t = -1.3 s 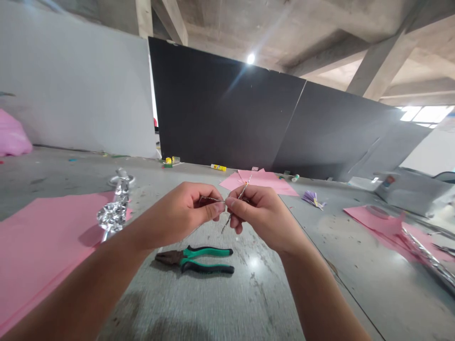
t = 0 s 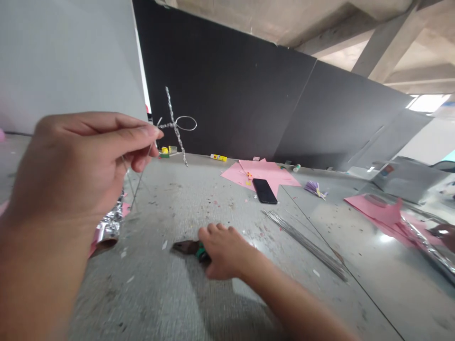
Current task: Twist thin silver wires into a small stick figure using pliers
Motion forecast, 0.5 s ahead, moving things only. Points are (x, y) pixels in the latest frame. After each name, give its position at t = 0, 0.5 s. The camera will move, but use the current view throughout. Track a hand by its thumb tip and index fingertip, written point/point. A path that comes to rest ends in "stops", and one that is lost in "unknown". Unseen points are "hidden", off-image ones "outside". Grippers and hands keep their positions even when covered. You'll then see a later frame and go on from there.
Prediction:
green-handled pliers: (201, 251) (265, 226)
right hand: (211, 265)/(204, 239) (268, 208)/(270, 204)

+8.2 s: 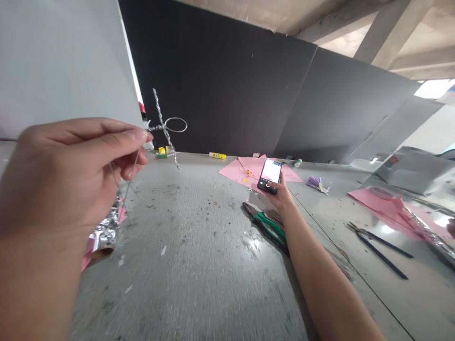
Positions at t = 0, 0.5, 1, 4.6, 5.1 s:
silver wire stick figure: (155, 128) (156, 129) (157, 129) (178, 266) (177, 247)
black smartphone: (270, 176) (266, 178) (266, 175) (264, 192) (264, 192)
blue-handled pliers: (379, 245) (379, 245) (379, 245) hidden (374, 199)
left hand: (147, 134)/(147, 137) (148, 135)/(149, 136) (148, 135)/(149, 137) (178, 262)/(168, 273) (170, 253)/(168, 264)
right hand: (268, 181)/(278, 169) (271, 173)/(267, 171) (273, 172)/(269, 171) unknown

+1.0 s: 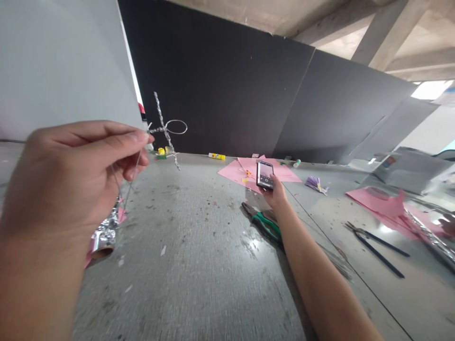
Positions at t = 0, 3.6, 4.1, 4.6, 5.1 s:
silver wire stick figure: (156, 131) (177, 265) (176, 246) (179, 257) (195, 276)
black smartphone: (265, 175) (263, 192) stops
blue-handled pliers: (376, 244) hidden (369, 198) (233, 276) (231, 276)
left hand: (148, 137)/(149, 138) (178, 261)/(167, 272) (169, 253)/(167, 263) (173, 262)/(173, 270) (189, 276)/(188, 292)

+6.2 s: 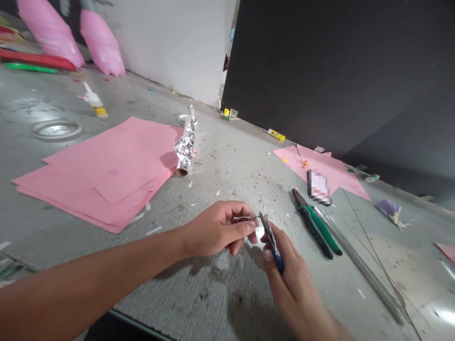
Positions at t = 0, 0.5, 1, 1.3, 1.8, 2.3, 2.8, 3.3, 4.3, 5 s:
left hand: (258, 224)/(254, 233) (255, 219)/(253, 226) (255, 221)/(253, 227) (255, 222)/(252, 228) (259, 224)/(253, 233) (258, 221)/(257, 223) (261, 225)/(258, 224) (260, 225)/(258, 226) (257, 223)/(254, 224) (255, 224)/(253, 228)
right hand: (264, 251)/(261, 223) (265, 258)/(260, 224) (266, 257)/(259, 224) (265, 258)/(258, 227) (267, 255)/(258, 231) (268, 252)/(259, 235) (269, 254)/(260, 237) (267, 254)/(258, 234) (270, 257)/(264, 231) (278, 256)/(275, 223)

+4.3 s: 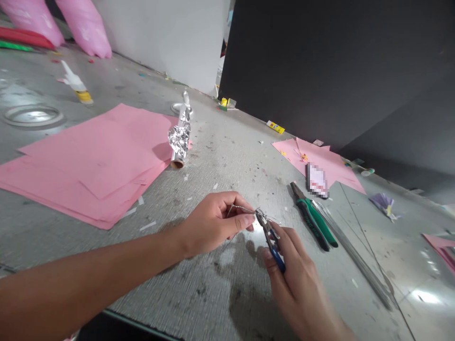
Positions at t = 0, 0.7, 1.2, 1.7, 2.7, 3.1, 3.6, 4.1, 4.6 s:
silver wire stick figure: (254, 213) (254, 214) (253, 210) (255, 213) (254, 209) (257, 208) stops
blue-handled pliers: (271, 242) (269, 240) (269, 238) (269, 240) (268, 236) (271, 237) (267, 235) stops
left hand: (256, 218)/(253, 219) (255, 219)/(252, 223) (254, 217)/(251, 221) (253, 216)/(245, 218) (253, 212)/(252, 210) (252, 214)/(255, 208) (252, 214)/(256, 205) stops
right hand: (269, 252)/(263, 226) (276, 251)/(274, 218) (268, 246)/(267, 218) (267, 247)/(263, 228) (262, 244)/(258, 230) (264, 244)/(259, 227) (262, 244)/(260, 220) (261, 242)/(261, 223) (262, 241)/(259, 230)

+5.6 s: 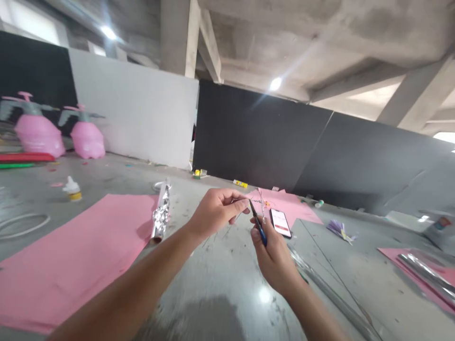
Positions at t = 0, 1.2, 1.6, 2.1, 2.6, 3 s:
silver wire stick figure: (252, 200) (262, 184) (252, 189) (246, 192) (251, 190) (253, 192)
blue-handled pliers: (259, 224) (268, 204) (263, 209) (259, 211) (264, 210) (268, 210)
left hand: (248, 202)/(250, 206) (250, 187)/(250, 179) (250, 192)/(248, 197) (248, 194)/(245, 197) (243, 188)/(248, 187) (244, 180)/(241, 169)
right hand: (253, 228)/(248, 223) (263, 209)/(260, 202) (257, 212)/(254, 209) (254, 216)/(251, 218) (258, 215)/(258, 218) (267, 215)/(262, 212)

